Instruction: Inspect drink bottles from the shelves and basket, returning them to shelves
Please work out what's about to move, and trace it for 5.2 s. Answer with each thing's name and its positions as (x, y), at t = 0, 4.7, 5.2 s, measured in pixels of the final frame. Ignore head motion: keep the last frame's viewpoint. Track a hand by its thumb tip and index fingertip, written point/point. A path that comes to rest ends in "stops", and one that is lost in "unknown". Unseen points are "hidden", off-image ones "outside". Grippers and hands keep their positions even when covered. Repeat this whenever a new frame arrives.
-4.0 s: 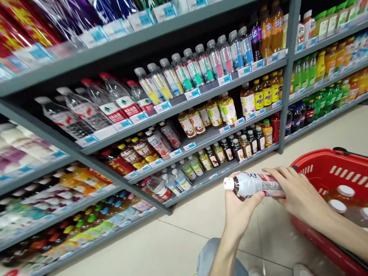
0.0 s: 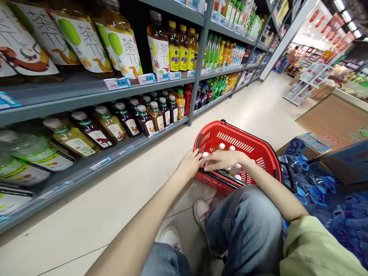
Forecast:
right hand: (205, 170)/(201, 169) (189, 156)/(173, 168) (191, 153)/(178, 165)

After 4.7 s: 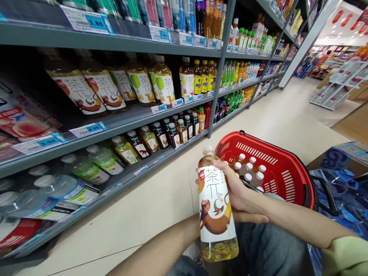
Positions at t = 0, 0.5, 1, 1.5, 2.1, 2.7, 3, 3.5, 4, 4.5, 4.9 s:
yellow tea bottle with white illustrated label: (216, 205) (216, 202) (227, 168) (238, 157) (241, 156) (240, 159) (238, 160) (240, 160) (240, 160) (242, 161) (248, 162)
right hand: (214, 163)/(201, 173) (216, 160)/(205, 170) (237, 144)/(232, 147) (253, 140)/(246, 140) (253, 138)/(247, 138) (261, 135)/(242, 134) (261, 136)/(246, 135) (261, 137)/(248, 137) (263, 136)/(249, 137) (267, 135)/(252, 135) (269, 133)/(251, 133)

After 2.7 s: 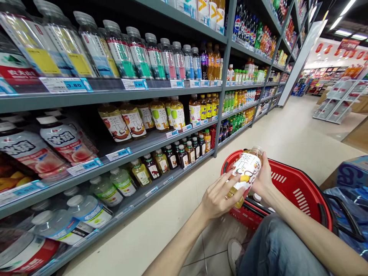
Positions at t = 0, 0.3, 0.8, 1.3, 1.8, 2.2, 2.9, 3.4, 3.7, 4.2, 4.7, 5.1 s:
yellow tea bottle with white illustrated label: (244, 175) (243, 176) (245, 176) (245, 176) (247, 176) (251, 177) (247, 177) (247, 179) (246, 181) (244, 176) (238, 177) (236, 190)
left hand: (238, 198)/(246, 192) (238, 200)/(237, 182) (238, 199)/(239, 182) (238, 198)/(239, 180) (240, 202)/(240, 190) (247, 210)/(252, 211) (245, 210)/(243, 196) (248, 215)/(247, 189) (247, 217)/(251, 192) (238, 199)/(241, 176) (238, 199)/(232, 177) (235, 208)/(239, 188)
right hand: (261, 152)/(244, 153) (261, 153)/(248, 153) (262, 154)/(250, 155) (264, 154)/(251, 155) (266, 152)/(253, 153) (267, 151)/(251, 151) (268, 149)/(252, 147) (263, 151)/(252, 148) (260, 153)/(249, 150) (259, 150)/(252, 149) (251, 154)/(245, 155) (242, 157)/(240, 159)

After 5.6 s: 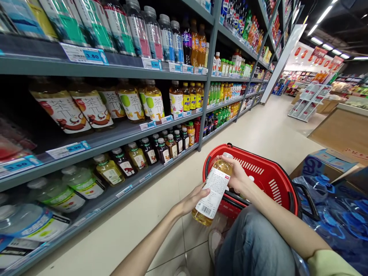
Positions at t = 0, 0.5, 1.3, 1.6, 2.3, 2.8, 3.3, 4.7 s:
yellow tea bottle with white illustrated label: (213, 190) (213, 190) (212, 191) (212, 190) (216, 183) (217, 204) (213, 197) (225, 180)
left hand: (210, 190)/(218, 184) (211, 190)/(217, 183) (210, 190)/(217, 183) (212, 189)/(217, 183) (213, 206)/(211, 182) (214, 221)/(226, 211) (211, 198)/(222, 189) (221, 206)/(227, 182)
right hand: (220, 157)/(219, 157) (220, 157)/(219, 158) (220, 158)/(219, 158) (220, 158)/(221, 160) (221, 156)/(222, 160) (220, 161)/(222, 163) (221, 157)/(223, 162) (237, 147)/(234, 147)

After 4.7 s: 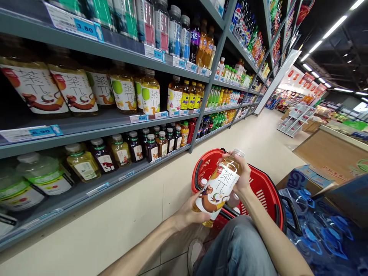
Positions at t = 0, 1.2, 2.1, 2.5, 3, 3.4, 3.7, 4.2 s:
yellow tea bottle with white illustrated label: (219, 189) (220, 185) (218, 185) (214, 186) (221, 201) (219, 199) (216, 192) (224, 196)
left hand: (212, 219)/(220, 191) (208, 214)/(217, 192) (208, 215)/(216, 191) (209, 215)/(206, 187) (195, 220)/(220, 202) (227, 224)/(227, 203) (225, 215)/(215, 189) (224, 229)/(220, 190)
right hand: (235, 155)/(231, 154) (236, 156)/(233, 154) (236, 156)/(232, 154) (228, 156)/(228, 158) (245, 168)/(244, 164) (228, 156)/(223, 157) (220, 159)/(218, 161) (242, 163)/(234, 161)

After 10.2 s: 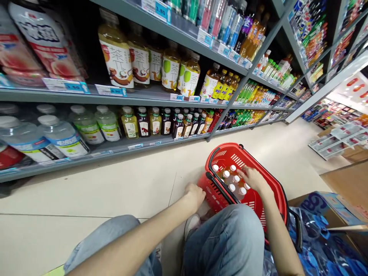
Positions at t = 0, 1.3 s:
left hand: (195, 209)/(201, 200) (218, 197)/(221, 165)

